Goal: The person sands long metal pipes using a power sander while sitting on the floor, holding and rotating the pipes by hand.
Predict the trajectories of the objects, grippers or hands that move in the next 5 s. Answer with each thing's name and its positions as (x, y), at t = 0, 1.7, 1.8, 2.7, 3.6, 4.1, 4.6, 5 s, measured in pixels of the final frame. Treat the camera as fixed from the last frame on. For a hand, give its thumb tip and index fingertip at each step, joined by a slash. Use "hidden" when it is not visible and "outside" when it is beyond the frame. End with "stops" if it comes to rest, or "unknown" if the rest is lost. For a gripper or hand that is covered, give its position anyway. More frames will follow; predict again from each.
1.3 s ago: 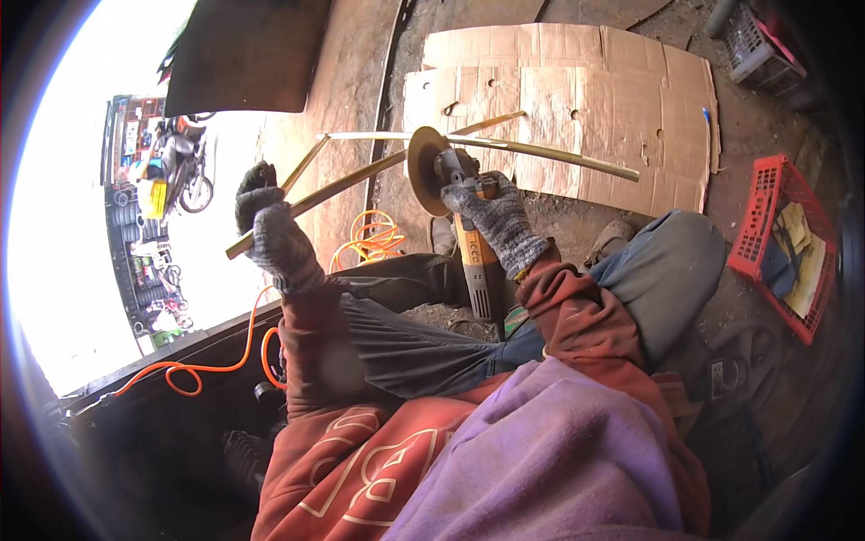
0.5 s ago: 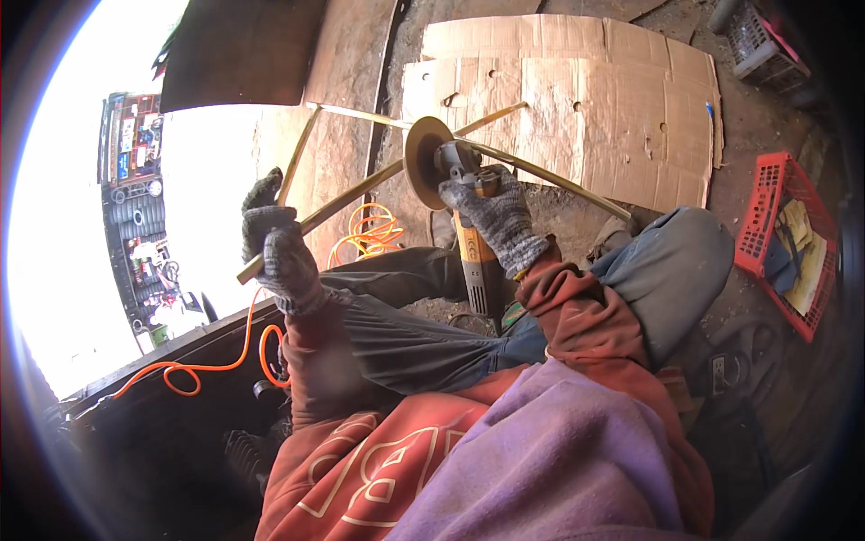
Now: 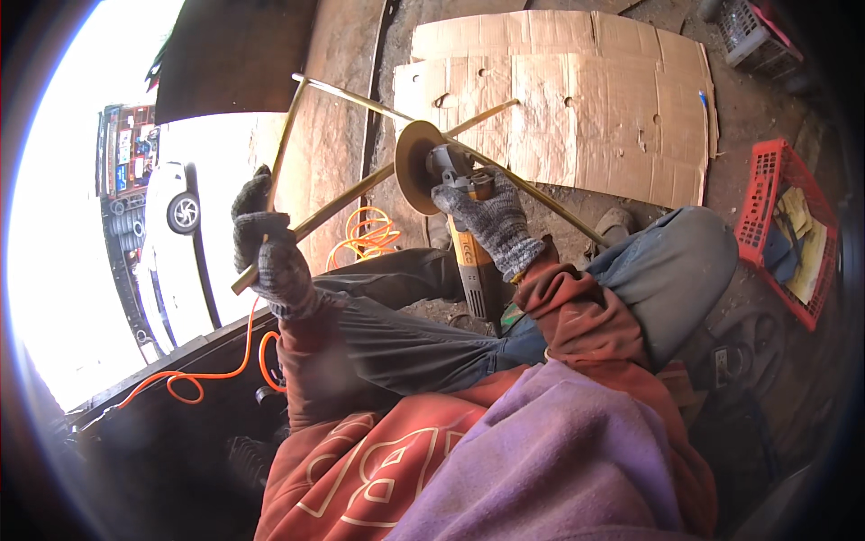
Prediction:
orange and grey angle grinder with sanding disc: (462, 216) (433, 241) (443, 230) (454, 211) (461, 210) (449, 218) stops
welded brass-coloured pipe frame: (387, 172) (348, 185) (363, 177) (372, 145) (379, 135) (357, 146) (347, 159) (355, 153)
left hand: (277, 237)/(284, 219) (263, 220)/(261, 194) (264, 218)/(262, 192) (237, 171)/(244, 133) (207, 173)/(244, 134) (204, 185)/(245, 153) (211, 193)/(249, 171) (203, 206)/(240, 195)
right hand: (441, 195)/(457, 182) (420, 232)/(435, 199) (424, 225)/(438, 194) (437, 196)/(454, 178) (440, 190)/(458, 177) (436, 199)/(450, 178) stops

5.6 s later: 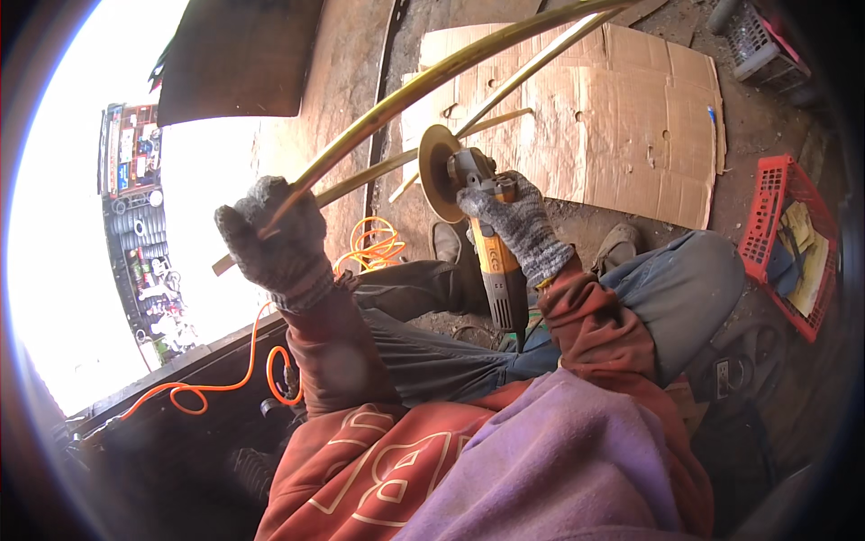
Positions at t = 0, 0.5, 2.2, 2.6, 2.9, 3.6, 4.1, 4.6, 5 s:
orange and grey angle grinder with sanding disc: (482, 223) (477, 231) (478, 241) (485, 238) (484, 239) (509, 240) (636, 221) (457, 260) (459, 254)
welded brass-coloured pipe frame: (389, 164) (392, 167) (392, 169) (396, 169) (398, 167) (391, 137) (386, 139) (368, 178) (375, 183)
left hand: (218, 217)/(260, 228) (224, 217)/(259, 222) (237, 222)/(272, 244) (240, 228)/(274, 249) (237, 229)/(271, 252) (227, 166)/(249, 157) (229, 169)/(248, 177) (242, 235)/(268, 244) (252, 249)/(277, 260)
right hand: (467, 199)/(481, 187) (453, 211)/(470, 194) (461, 228)/(456, 204) (471, 209)/(476, 198) (466, 214)/(475, 195) (498, 214)/(505, 206) (657, 174)/(635, 178) (439, 229)/(440, 221) (436, 222)/(441, 219)

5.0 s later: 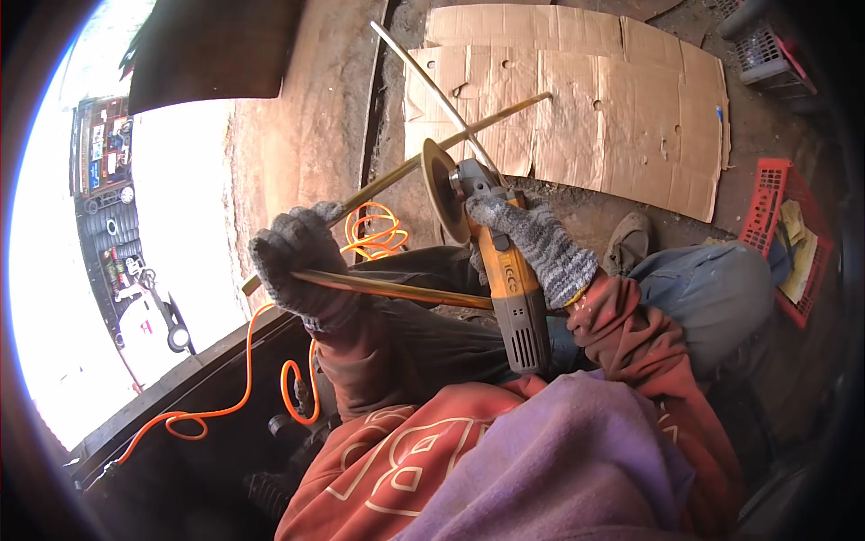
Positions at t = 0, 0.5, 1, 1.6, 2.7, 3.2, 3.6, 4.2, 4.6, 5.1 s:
orange and grey angle grinder with sanding disc: (497, 246) (507, 230) (521, 222) (456, 241) (636, 210) (598, 125) (589, 102) (578, 95) (601, 87) (475, 202)
welded brass-coloured pipe frame: (408, 166) (417, 163) (402, 156) (410, 154) (460, 79) (482, 32) (475, 18) (474, 10) (454, 28) (417, 83)
left hand: (255, 249)/(287, 261) (259, 253)/(290, 263) (259, 224)/(292, 211) (262, 230)/(291, 221) unknown
right hand: (475, 212)/(473, 207) (488, 185)/(492, 187) (487, 226)/(514, 187) (435, 248)/(461, 193) (614, 210)/(641, 163) (572, 150)/(599, 99) (567, 123)/(589, 72) (563, 117)/(576, 63) (566, 94)/(591, 62) (460, 180)/(479, 161)

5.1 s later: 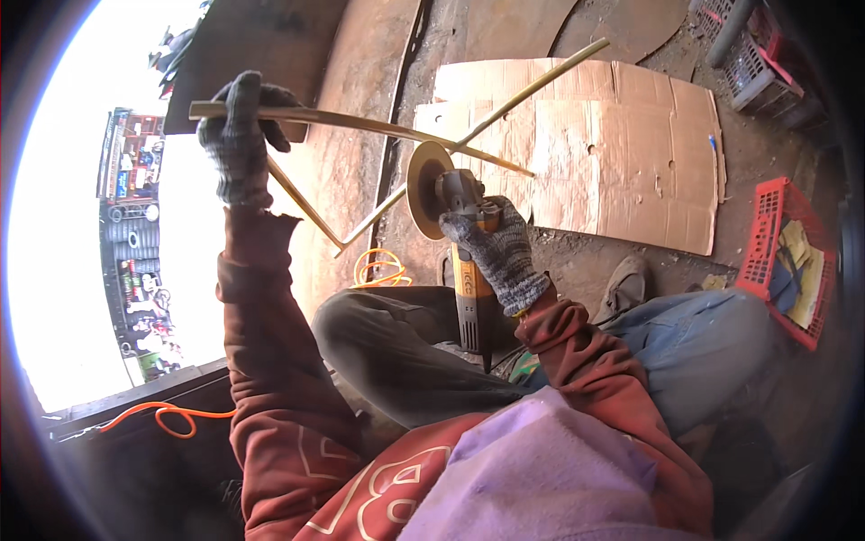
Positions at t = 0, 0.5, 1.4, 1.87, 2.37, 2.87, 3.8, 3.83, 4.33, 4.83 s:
orange and grey angle grinder with sanding disc: (464, 243) (456, 255) (468, 243) (466, 249) (462, 250) (461, 248) (549, 228) (551, 229) (539, 235) (545, 225)
welded brass-coloured pipe frame: (406, 133) (393, 156) (407, 155) (406, 165) (399, 172) (401, 173) (417, 172) (410, 176) (381, 202) (366, 197)
left hand: (254, 74)/(274, 83) (239, 121)/(267, 135) (243, 122)/(268, 135) (250, 146)/(260, 132) (245, 162)/(252, 138) (255, 163)/(259, 139) (266, 109)/(271, 90) (269, 97)/(279, 80) (320, 99)/(317, 77) (280, 109)/(268, 85)
right hand: (449, 222)/(469, 205) (433, 232)/(457, 212) (455, 220)/(463, 207) (453, 223)/(468, 212) (449, 223)/(466, 214) (447, 224)/(459, 215) (522, 225)/(543, 189) (524, 234)/(548, 194) (524, 259)/(552, 198) (522, 249)/(550, 201)

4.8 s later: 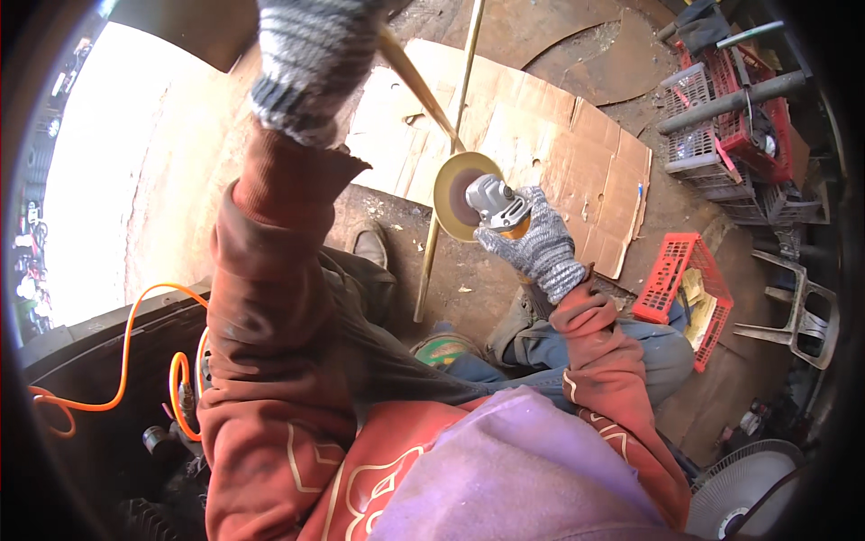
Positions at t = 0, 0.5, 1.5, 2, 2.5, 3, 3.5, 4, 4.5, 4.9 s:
orange and grey angle grinder with sanding disc: (506, 219) (477, 214) (448, 235) (451, 235) (464, 232) (466, 237) (461, 238) (460, 241) (498, 251) (554, 279)
welded brass-coloured pipe frame: (439, 119) (442, 106) (432, 107) (442, 115) (466, 119) (484, 128) (462, 128) (460, 126) (501, 106) (417, 97)
left hand: outside outside outside outside outside outside/(380, 17) outside/(320, 42) outside/(314, 41) outside outside
right hand: (480, 236)/(512, 198) (457, 218)/(478, 186) (432, 223)/(447, 204) (440, 215)/(453, 197) (452, 209)/(462, 194) (454, 214)/(464, 196) (455, 213)/(461, 202) (454, 218)/(459, 205) (472, 260)/(497, 221) (560, 290)/(572, 239)

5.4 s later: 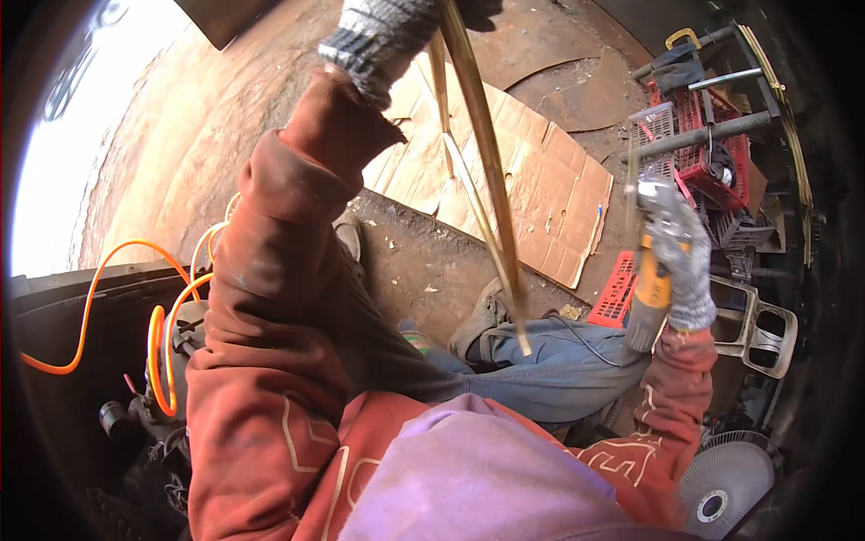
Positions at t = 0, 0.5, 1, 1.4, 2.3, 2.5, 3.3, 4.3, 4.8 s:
orange and grey angle grinder with sanding disc: (654, 257) (519, 225) (504, 189) (520, 214) (506, 237) (513, 223) (528, 243) (395, 195) (411, 193)
welded brass-coloured pipe frame: (451, 142) (470, 158) (495, 176) (476, 191) (526, 130) (523, 126) (459, 116) (331, 118) (303, 117)
left hand: outside (541, 1)/(522, 35) (542, 39)/(545, 58) (530, 31)/(510, 60) (487, 28)/(448, 50) (481, 6)/(458, 39) outside (179, 34)/(183, 39) (171, 16)/(181, 21)
right hand: (655, 238)/(660, 204) (507, 254)/(526, 201) (493, 219)/(515, 164) (504, 237)/(518, 190) (494, 262)/(506, 214) (500, 253)/(512, 205) (537, 222)/(531, 215) (391, 170)/(398, 169) (410, 172)/(411, 176)

